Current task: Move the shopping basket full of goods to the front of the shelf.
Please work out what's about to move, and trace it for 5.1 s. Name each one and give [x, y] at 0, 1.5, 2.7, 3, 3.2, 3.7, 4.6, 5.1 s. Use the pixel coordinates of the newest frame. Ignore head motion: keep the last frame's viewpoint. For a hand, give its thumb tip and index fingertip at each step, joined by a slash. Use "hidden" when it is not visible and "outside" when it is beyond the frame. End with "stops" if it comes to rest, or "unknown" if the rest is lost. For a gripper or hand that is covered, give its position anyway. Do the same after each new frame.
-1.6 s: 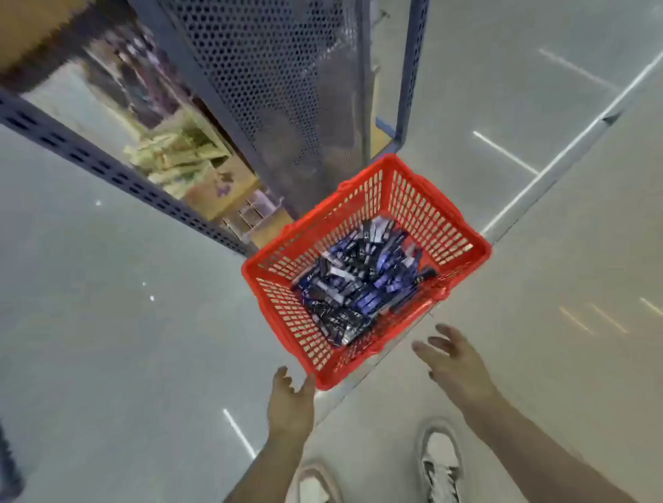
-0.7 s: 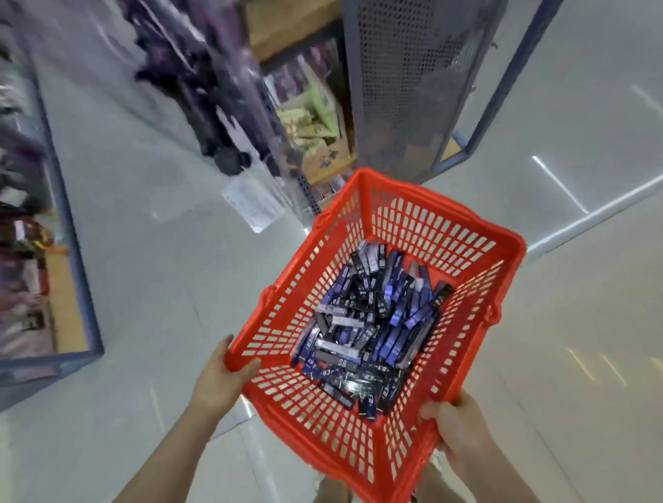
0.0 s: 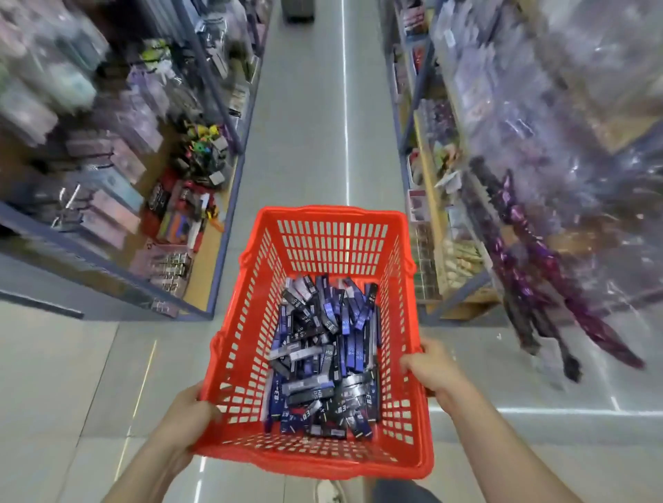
red shopping basket: [321, 342] outside outside outside outside outside outside outside
left hand: [215, 432]/[235, 399] outside outside outside outside outside outside outside
right hand: [396, 370]/[392, 357] outside outside outside outside outside outside outside

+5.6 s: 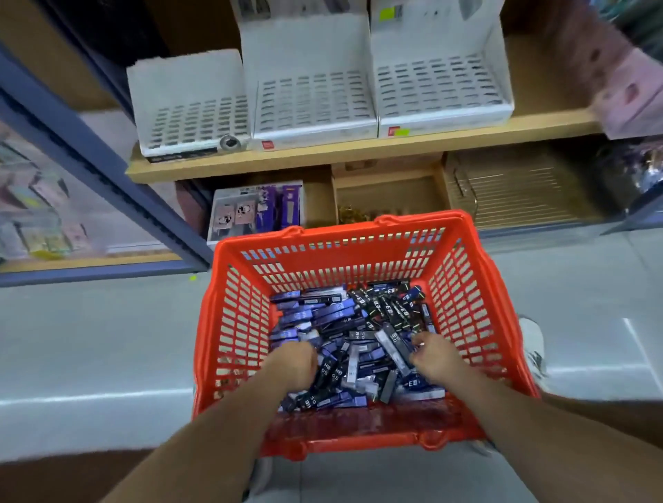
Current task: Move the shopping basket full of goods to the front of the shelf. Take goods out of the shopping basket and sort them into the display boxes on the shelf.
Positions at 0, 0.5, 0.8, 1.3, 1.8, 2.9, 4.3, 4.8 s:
handful of pencil lead cases: hidden hidden hidden [382, 304] [348, 251] [367, 128] [342, 108] [308, 104]
black pencil lead case: hidden hidden hidden hidden [317, 268] [306, 125] [218, 74] [225, 87]
purple pencil lead case: hidden hidden hidden hidden [340, 223] [351, 94] [325, 101] [289, 96]
left hand: [307, 362]/[303, 373] [343, 378]/[345, 325] [335, 361]/[340, 345] [329, 314]/[332, 307] [306, 241]/[306, 232] [306, 126]/[299, 113] [204, 60]/[210, 56] [203, 71]/[219, 71]
right hand: [409, 352]/[414, 343] [373, 363]/[386, 317] [389, 349]/[375, 318] [364, 286]/[371, 299] [322, 230]/[318, 236] [335, 112]/[339, 107] [323, 118]/[325, 114] [282, 111]/[285, 105]

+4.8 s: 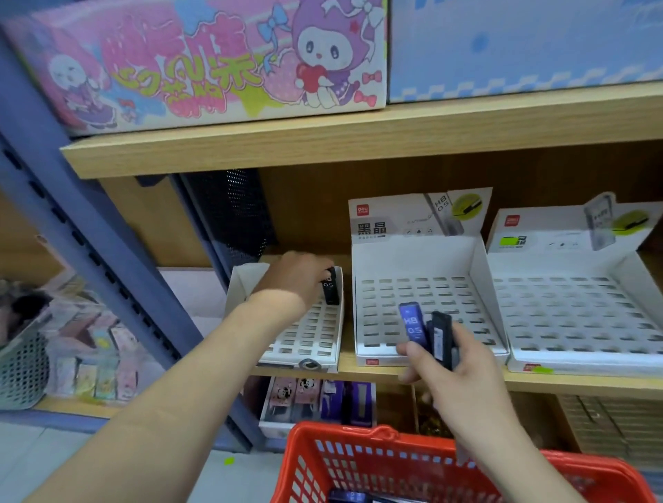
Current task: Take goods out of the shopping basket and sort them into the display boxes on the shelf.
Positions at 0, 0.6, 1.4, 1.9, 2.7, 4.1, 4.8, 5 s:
handful of pencil lead cases: [437, 338] [341, 352] [601, 311] [613, 323] [621, 333] [641, 346] [633, 349] [631, 345]
black pencil lead case: [330, 286] [333, 278] [513, 247] [511, 262] [509, 271] stops
purple pencil lead case: [413, 325] [319, 342] [569, 276] [581, 290] [570, 306] [551, 256] [541, 273] [543, 276]
clear pencil lead case: hidden hidden [619, 376] [629, 385] [653, 395] [639, 375] [641, 391] [641, 388]
left hand: [313, 272]/[326, 270] [326, 260]/[333, 252] [493, 224]/[500, 221] [519, 247]/[518, 236] [504, 258]/[513, 255] [537, 244]/[539, 230] [504, 270]/[524, 266] [515, 263]/[529, 262]
right hand: [404, 339]/[407, 334] [326, 355]/[332, 357] [563, 284]/[561, 282] [574, 303]/[577, 298] [578, 311]/[575, 313] [630, 294]/[636, 304] [654, 279]/[597, 294] [637, 275]/[599, 291]

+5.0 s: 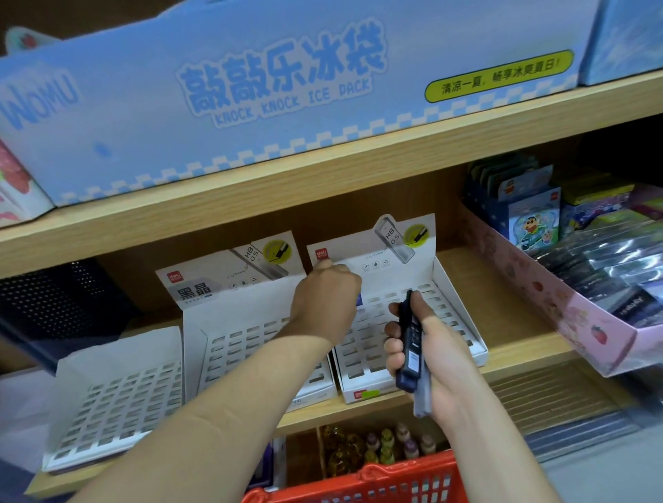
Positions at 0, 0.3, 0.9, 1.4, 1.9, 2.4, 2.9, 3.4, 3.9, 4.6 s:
handful of pencil lead cases: [412, 353] [394, 364] [384, 352] [322, 367] [307, 371] [316, 371] [325, 380] [299, 381] [305, 392] [306, 394]
black pencil lead case: hidden [385, 340] [352, 288] [274, 362] [185, 325] [200, 331] [200, 332] [195, 331] stops
black pencil lead case: hidden hidden hidden hidden hidden hidden hidden [291, 362] [265, 348] [186, 343]
purple pencil lead case: hidden hidden hidden [314, 350] [297, 359] [304, 359] [315, 377] [297, 387] stops
clear pencil lead case: [422, 392] [408, 408] [387, 392] [346, 425] [342, 422] [339, 418] [336, 416] [297, 424] [311, 438] [313, 421]
left hand: [337, 292]/[354, 285] [377, 284]/[393, 289] [322, 309]/[324, 311] [259, 327]/[264, 308] [175, 311]/[171, 302] [196, 311]/[201, 300] [197, 318]/[201, 298] [280, 390]/[262, 399] [258, 376]/[257, 378] [170, 328]/[172, 314]
right hand: [406, 289]/[385, 308] [372, 295]/[366, 323] [369, 286]/[350, 286] [275, 351]/[284, 341] [282, 363]/[284, 365] [291, 362]/[295, 368] [293, 340]/[293, 340] [295, 334]/[276, 336] [265, 345]/[268, 354] [290, 336]/[275, 334]

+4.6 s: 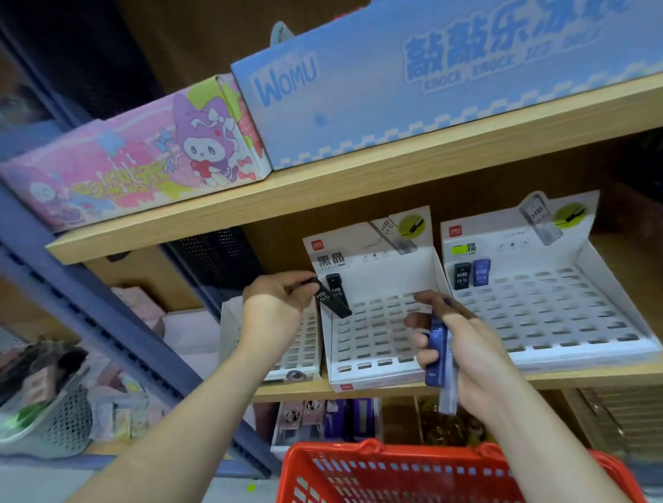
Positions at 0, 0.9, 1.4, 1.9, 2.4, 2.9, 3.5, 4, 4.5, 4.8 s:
purple pencil lead case: [436, 351] [440, 350] [427, 340] [388, 306] [351, 284] stops
clear pencil lead case: [449, 384] [446, 401] [449, 398] [455, 379] [446, 357] [446, 354] [440, 354] [410, 341] [367, 280] [367, 284]
left hand: [315, 284]/[316, 273] [325, 278]/[330, 268] [358, 278]/[364, 273] [359, 284]/[362, 275] [347, 271]/[349, 261] [343, 266]/[348, 258] [375, 287]/[384, 280] [391, 316]/[395, 298] [357, 262]/[360, 248] [358, 268]/[365, 256]
right hand: [425, 303]/[410, 299] [432, 320]/[412, 322] [417, 307]/[395, 318] [409, 315]/[395, 331] [429, 323]/[422, 296] [434, 308]/[417, 310] [434, 303]/[411, 314] [404, 326]/[390, 331] [391, 350]/[395, 319] [385, 366]/[391, 327]

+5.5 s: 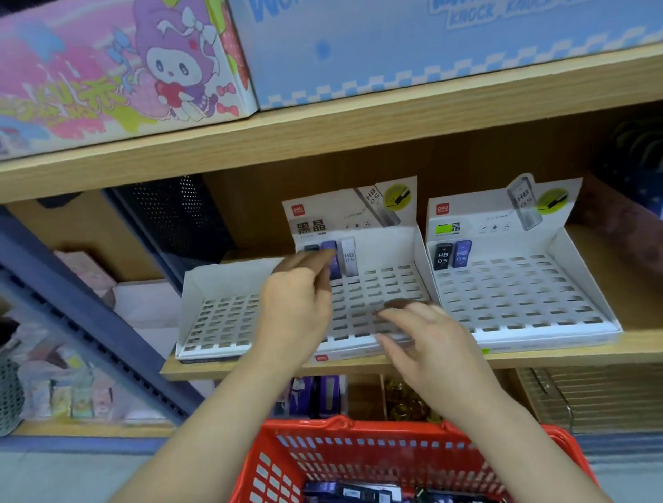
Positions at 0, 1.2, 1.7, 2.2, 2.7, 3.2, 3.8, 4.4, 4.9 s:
handful of pencil lead cases: hidden hidden outside outside [387, 499] [379, 424] [414, 346] [435, 319] [436, 328]
clear pencil lead case: hidden hidden outside outside [315, 438] [319, 336] [358, 303] [346, 260] [351, 262]
left hand: [324, 268]/[332, 247] outside outside outside [349, 428]/[341, 413] [345, 349]/[368, 334] [340, 266]/[348, 261] [340, 241]/[343, 232] [345, 240]/[351, 236]
right hand: [376, 338]/[374, 312] outside outside outside outside/[341, 471] [312, 413]/[317, 372] [373, 344]/[365, 336] [409, 298]/[407, 291] [408, 306]/[406, 307]

